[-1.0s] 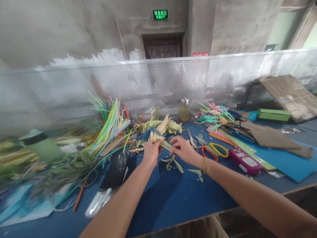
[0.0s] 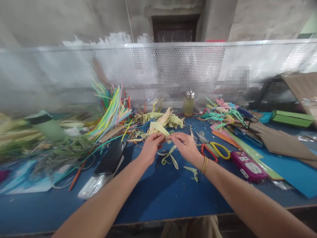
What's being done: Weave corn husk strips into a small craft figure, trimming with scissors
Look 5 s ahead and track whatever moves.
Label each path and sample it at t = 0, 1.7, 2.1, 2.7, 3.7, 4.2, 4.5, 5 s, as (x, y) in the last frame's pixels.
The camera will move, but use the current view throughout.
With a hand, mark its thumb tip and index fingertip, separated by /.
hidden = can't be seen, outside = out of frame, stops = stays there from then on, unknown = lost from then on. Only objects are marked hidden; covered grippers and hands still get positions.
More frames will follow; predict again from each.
red and yellow scissors: (212, 149) (210, 148) (218, 142) (172, 166) (177, 170) (185, 172) (186, 171) (213, 156)
wide pale green corn husk piece: (158, 128) (161, 138) (159, 136) (151, 136) (156, 139) (160, 140) (160, 140) (167, 142)
left hand: (167, 136)/(165, 138) (166, 135)/(166, 137) (168, 137)/(165, 136) (163, 134)/(157, 137) (170, 137)/(167, 139) (176, 141)/(170, 142) (176, 142)/(172, 143) (178, 149)/(174, 146)
right hand: (173, 139)/(167, 140) (212, 149)/(213, 144) (211, 144)/(209, 138) (166, 167)/(175, 154) (168, 166)/(176, 161) (173, 166)/(182, 168) (174, 165)/(183, 170) (213, 156)/(218, 154)

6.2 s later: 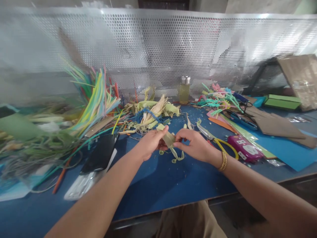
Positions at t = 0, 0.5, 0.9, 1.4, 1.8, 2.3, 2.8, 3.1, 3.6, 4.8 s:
wide pale green corn husk piece: (167, 138) (168, 139) (168, 133) (175, 137) (178, 134) (177, 134) (179, 132) (179, 132) (178, 136) (178, 128)
left hand: (173, 129)/(171, 135) (171, 132)/(171, 138) (161, 127)/(157, 120) (179, 139)/(176, 132) (177, 137)/(176, 134) (176, 136)/(177, 135) (175, 135)/(178, 135) (175, 135)/(177, 134) (175, 134)/(177, 136) (176, 128)/(177, 139)
right hand: (175, 144)/(178, 145) (174, 147)/(177, 148) (174, 142)/(179, 143) (179, 135)/(181, 139) (180, 136)/(180, 132) (179, 137)/(178, 135) (181, 136)/(182, 139) (182, 135)/(183, 139) (181, 134)/(183, 137) (185, 134)/(182, 137)

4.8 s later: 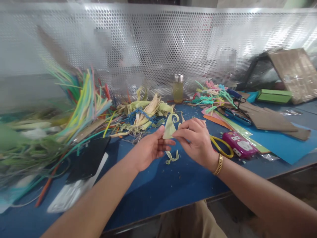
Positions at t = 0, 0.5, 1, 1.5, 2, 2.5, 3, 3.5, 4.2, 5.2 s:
wide pale green corn husk piece: (170, 128) (161, 134) (173, 135) (176, 131) (175, 133) (164, 129) (172, 133) (176, 131) (174, 134) (172, 135)
left hand: (167, 128)/(170, 139) (172, 136)/(168, 135) (173, 136)/(170, 136) (174, 137)/(171, 136) (173, 136)/(168, 139) (170, 135)/(163, 135) (171, 134)/(167, 136) (175, 141)/(169, 138) (165, 130)/(160, 129) (171, 135)/(167, 138)
right hand: (177, 134)/(174, 137) (172, 138)/(171, 137) (175, 138)/(176, 138) (172, 135)/(176, 135) (170, 137)/(176, 138) (170, 139)/(172, 137) (173, 136)/(176, 139) (173, 136)/(178, 137) (171, 137)/(175, 136) (169, 139)/(170, 134)

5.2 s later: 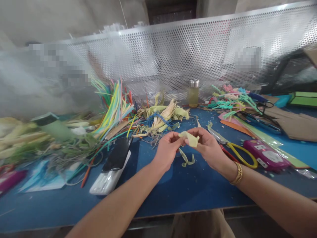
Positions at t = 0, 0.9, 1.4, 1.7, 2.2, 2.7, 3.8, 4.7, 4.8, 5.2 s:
red and yellow scissors: (234, 151) (230, 152) (230, 152) (239, 147) (247, 157) (219, 174) (210, 167) (223, 151) (226, 143) (225, 142)
wide pale green corn husk piece: (189, 138) (184, 131) (179, 127) (179, 126) (180, 126) (185, 124) (182, 127) (178, 130) (176, 129) (172, 127)
left hand: (188, 138)/(184, 141) (182, 134)/(175, 136) (179, 131)/(171, 133) (178, 130)/(170, 131) (180, 131)/(172, 132) (182, 132)/(174, 131) (183, 132)/(174, 133) (183, 133)/(176, 132) (181, 131)/(176, 129) (176, 127)/(169, 128)
right hand: (186, 141)/(187, 137) (219, 137)/(220, 136) (235, 153)/(232, 143) (239, 147)/(234, 132) (251, 146)/(224, 154) (202, 175)/(204, 167) (193, 167)/(194, 161) (212, 149)/(213, 141) (220, 144)/(224, 135) (217, 140)/(224, 140)

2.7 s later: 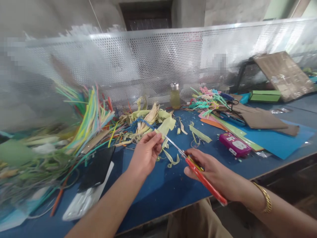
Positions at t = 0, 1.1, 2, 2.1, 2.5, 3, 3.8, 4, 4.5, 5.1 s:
red and yellow scissors: (195, 169) (188, 164) (199, 147) (202, 139) (202, 139) (214, 140) stops
wide pale green corn husk piece: (165, 127) (163, 130) (160, 134) (158, 133) (153, 131) (150, 130) (150, 129) (153, 132) (154, 133) (142, 128)
knotted thin corn husk strip: (166, 151) (166, 151) (166, 151) (166, 151) (166, 151) (166, 151) (166, 151) (166, 151) (166, 151) (159, 142)
left hand: (163, 135)/(156, 135) (164, 135)/(156, 136) (164, 136)/(159, 135) (162, 134)/(157, 132) (157, 131)/(151, 132) (154, 130)/(147, 132) (154, 130)/(147, 133) (157, 132)/(150, 136) (160, 133)/(155, 135) (151, 128)/(151, 134)
right hand: (183, 172)/(185, 165) (176, 167)/(178, 160) (192, 146)/(193, 139) (199, 141)/(202, 132) (197, 138)/(203, 137) (180, 131)/(181, 134) (186, 124)/(184, 124) (164, 136)/(161, 130) (160, 137)/(159, 139) (166, 138)/(165, 141)

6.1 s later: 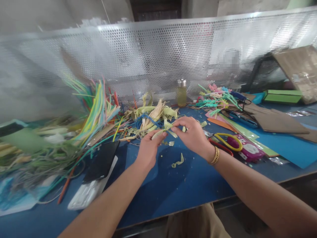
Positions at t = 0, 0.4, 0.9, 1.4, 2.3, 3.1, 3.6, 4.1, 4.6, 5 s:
wide pale green corn husk piece: (158, 134) (160, 134) (159, 134) (161, 135) (155, 133) (164, 135) (163, 145) (164, 147) (162, 149) (167, 146)
knotted thin corn husk strip: (169, 128) (170, 128) (170, 131) (171, 131) (166, 132) (177, 136) (175, 144) (176, 146) (175, 146) (178, 152)
left hand: (168, 133)/(165, 132) (169, 133)/(167, 131) (170, 134)/(168, 133) (170, 134)/(170, 134) (166, 132)/(164, 136) (161, 128)/(167, 131) (172, 136)/(169, 138) (175, 143)/(169, 144) (169, 133)/(168, 140) (175, 143)/(169, 144)
right hand: (173, 127)/(173, 128) (173, 125)/(174, 128) (172, 132)/(171, 136) (172, 133)/(172, 136) (168, 135)/(171, 134) (174, 133)/(181, 135) (174, 140)/(179, 142) (173, 143)/(177, 144) (171, 142)/(177, 143) (172, 140)/(178, 141)

